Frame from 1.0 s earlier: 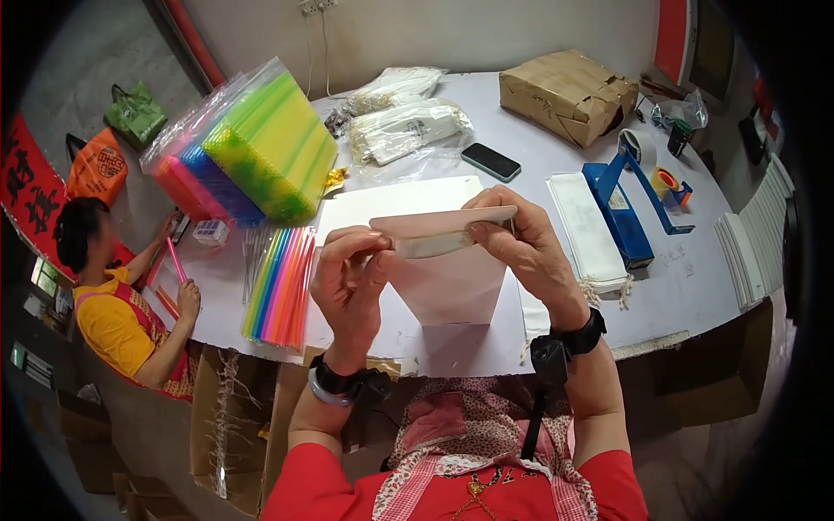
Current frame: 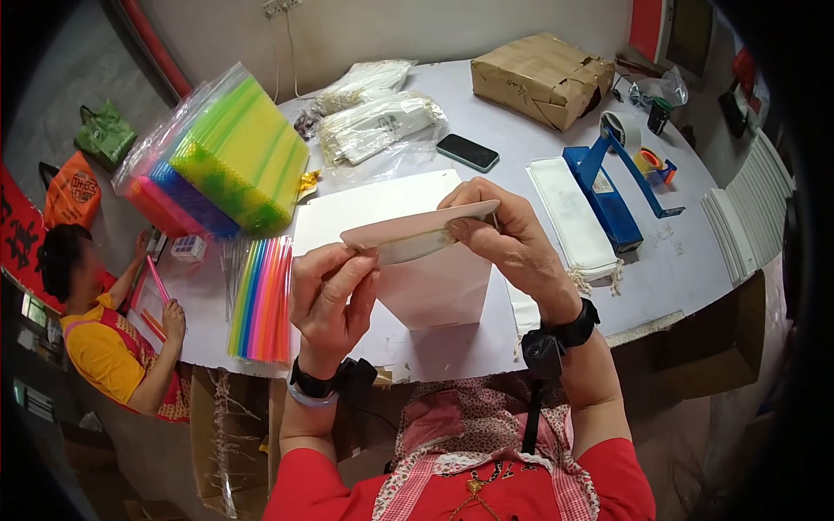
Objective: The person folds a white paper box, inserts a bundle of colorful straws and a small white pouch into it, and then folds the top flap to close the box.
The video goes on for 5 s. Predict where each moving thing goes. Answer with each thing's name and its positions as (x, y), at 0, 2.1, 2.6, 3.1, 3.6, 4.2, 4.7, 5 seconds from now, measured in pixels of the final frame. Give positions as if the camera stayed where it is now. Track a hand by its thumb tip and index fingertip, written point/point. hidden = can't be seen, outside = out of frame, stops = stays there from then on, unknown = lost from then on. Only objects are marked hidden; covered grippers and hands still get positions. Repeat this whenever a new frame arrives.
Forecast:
white paper box with barcode label: (433, 270) (437, 272) (438, 272) (434, 275) (433, 280) (430, 280) (431, 281) (428, 288)
right hand: (453, 232)/(453, 227) (495, 222)/(483, 207) (480, 245)/(492, 237) (482, 215)/(478, 203) (473, 226)/(452, 213) (475, 261)/(456, 245) (473, 266)/(459, 261) (473, 274)/(460, 272)

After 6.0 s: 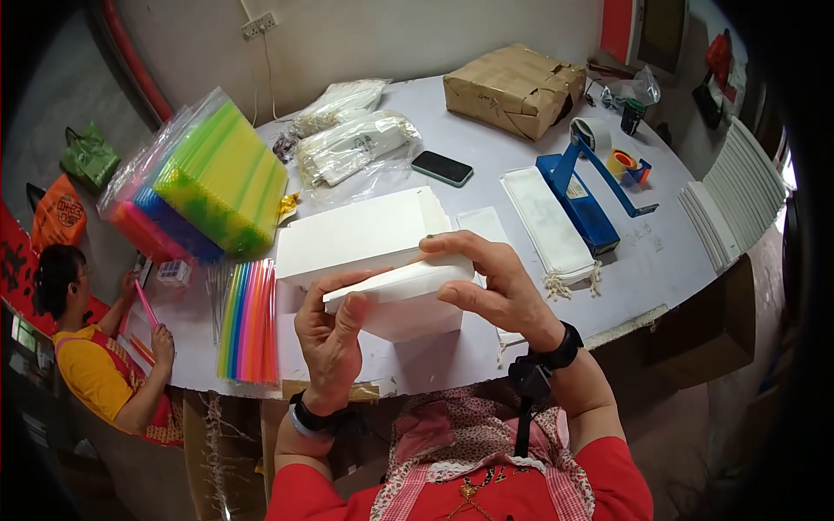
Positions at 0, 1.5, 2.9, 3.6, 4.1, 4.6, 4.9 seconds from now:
white paper box with barcode label: (409, 303) (408, 304) (488, 296) (494, 292) stops
left hand: (357, 302)/(363, 274) (354, 302)/(356, 292) (460, 289)/(444, 272) (459, 278)/(443, 259) (462, 273)/(446, 249) (466, 271)/(454, 246) (463, 267)/(476, 241)
right hand: (439, 295)/(424, 270) (443, 305)/(438, 280) (501, 289)/(519, 240) (529, 246)/(517, 241) (529, 226)/(516, 231) (531, 236)/(520, 228) (519, 261)/(512, 223)

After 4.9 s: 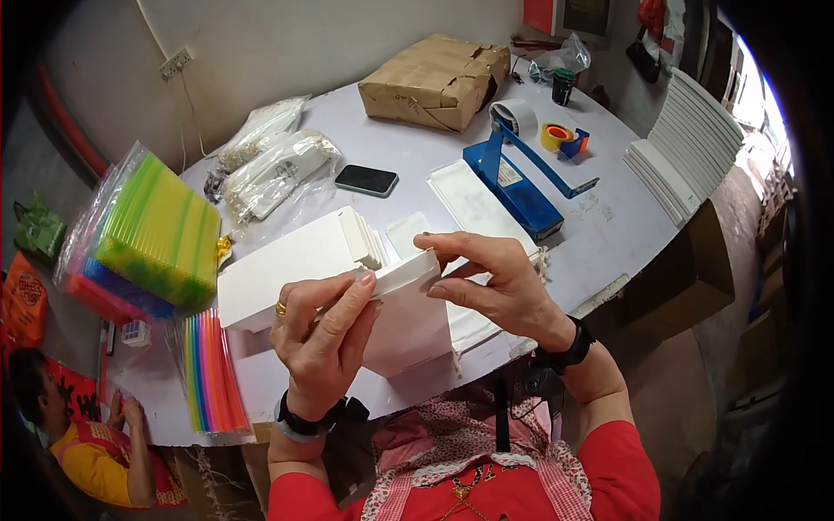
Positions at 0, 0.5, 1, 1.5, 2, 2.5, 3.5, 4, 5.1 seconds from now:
white paper box with barcode label: (404, 323) (399, 321) (409, 335) (447, 342) (444, 343) (424, 341) (382, 367) (398, 359) (411, 388)
piece of clear tape: hidden hidden hidden hidden (588, 183) (532, 275) (394, 325) (391, 314) (403, 357)
left hand: (373, 302)/(374, 279) (370, 306)/(367, 285) (379, 324)/(352, 313) (362, 334)/(341, 329) (361, 330)/(341, 325) (368, 317)/(350, 315) (390, 339)/(363, 331) (370, 322)/(356, 324) (373, 353)/(357, 330)
right hand: (433, 285)/(418, 245) (435, 293)/(418, 249) (448, 299)/(435, 273) (574, 151)/(581, 167) (581, 170)/(586, 182) (544, 270)/(537, 274) (393, 334)/(393, 312) (404, 299)/(487, 205) (420, 328)/(441, 244)

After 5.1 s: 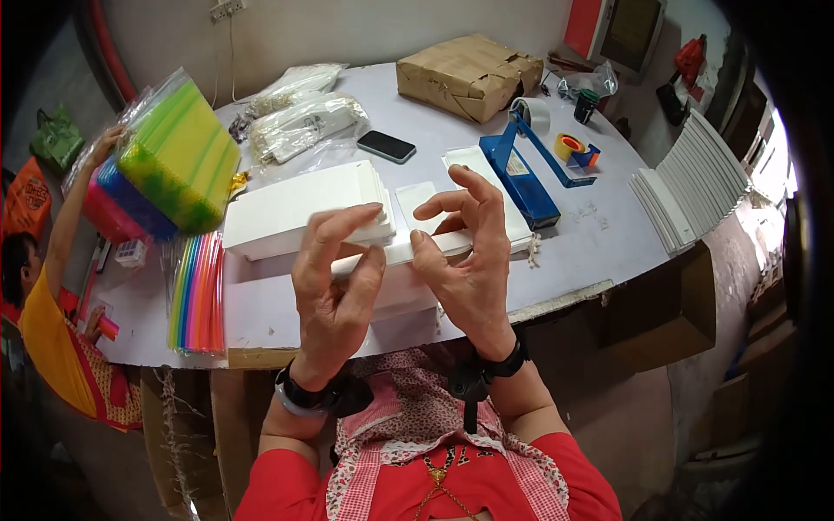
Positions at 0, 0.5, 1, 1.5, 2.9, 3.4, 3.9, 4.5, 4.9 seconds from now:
white paper box with barcode label: (401, 277) (393, 258) (498, 239) (678, 201) (660, 203) stops
white paper box, plain folding blank: (297, 206) (297, 206) (297, 206) (297, 206) (297, 206) (295, 205) (294, 199) (404, 373) (416, 381)
left hand: (374, 245)/(366, 217) (371, 225)/(360, 212) (408, 142)/(413, 142) (521, 251)/(519, 252) (329, 230)/(308, 208) unknown
right hand: (417, 237)/(448, 164) (422, 242)/(458, 166) (595, 332)/(578, 314) (699, 249)/(690, 250) (505, 261)/(499, 248) (353, 183)/(362, 162) (349, 177)/(348, 168) (454, 356)/(443, 352) (451, 368)/(444, 362)

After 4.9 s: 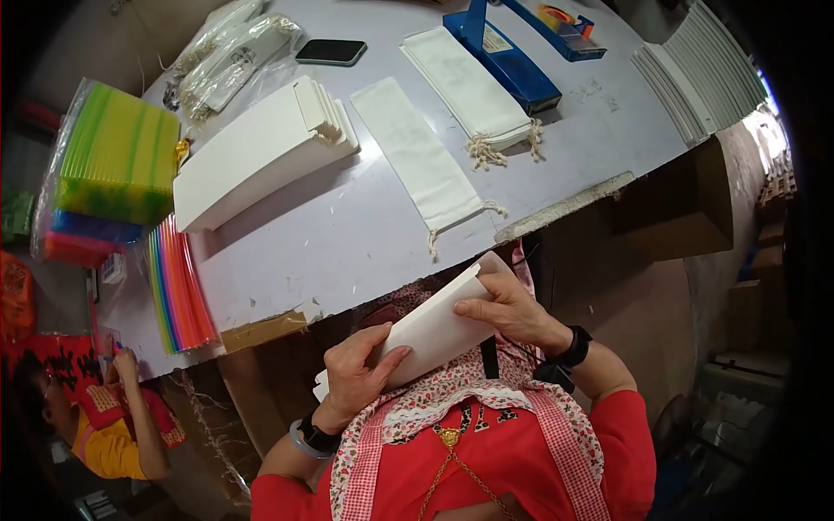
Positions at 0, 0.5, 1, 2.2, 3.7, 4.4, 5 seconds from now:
white paper box, plain folding blank: (420, 333) (369, 251) (364, 250) (292, 142) (294, 200) (300, 180) (294, 191)
left hand: (404, 348)/(392, 329) (342, 220)/(335, 224) (348, 241)/(337, 218) (247, 227)/(221, 204) (217, 291)/(175, 266) (225, 194)/(202, 186) (212, 180)/(199, 166)
right hand: (457, 313)/(449, 303) (359, 277)/(348, 214) (354, 268)/(354, 217) (398, 28)/outside (403, 160)/(417, 80) (379, 111)/(362, 70) (366, 117)/(353, 87)

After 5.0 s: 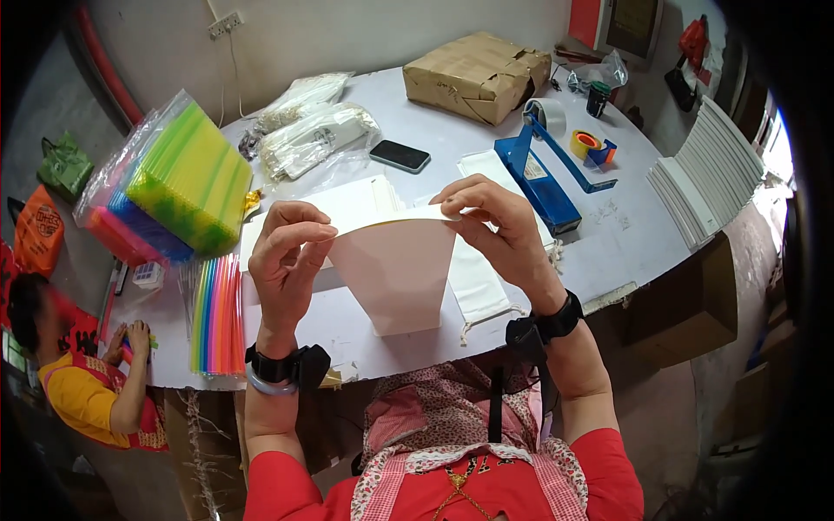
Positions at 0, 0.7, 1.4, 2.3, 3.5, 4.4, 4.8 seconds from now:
white paper box, plain folding blank: (396, 267) (393, 282) (385, 282) (393, 273) (407, 277) stops
piece of clear tape: hidden hidden hidden hidden hidden (585, 165) (593, 185)
left hand: (333, 241)/(328, 228) (342, 255)/(338, 240) (334, 263)/(330, 248) (323, 258)/(321, 243) (365, 255)/(356, 245) (351, 260)/(340, 253) (346, 256)/(337, 249)
right hand: (448, 229)/(444, 208) (433, 233)/(442, 223) (426, 245)/(431, 229) (430, 248)/(433, 207) (439, 241)/(436, 215) (587, 154)/(590, 161) (599, 183)/(601, 191)

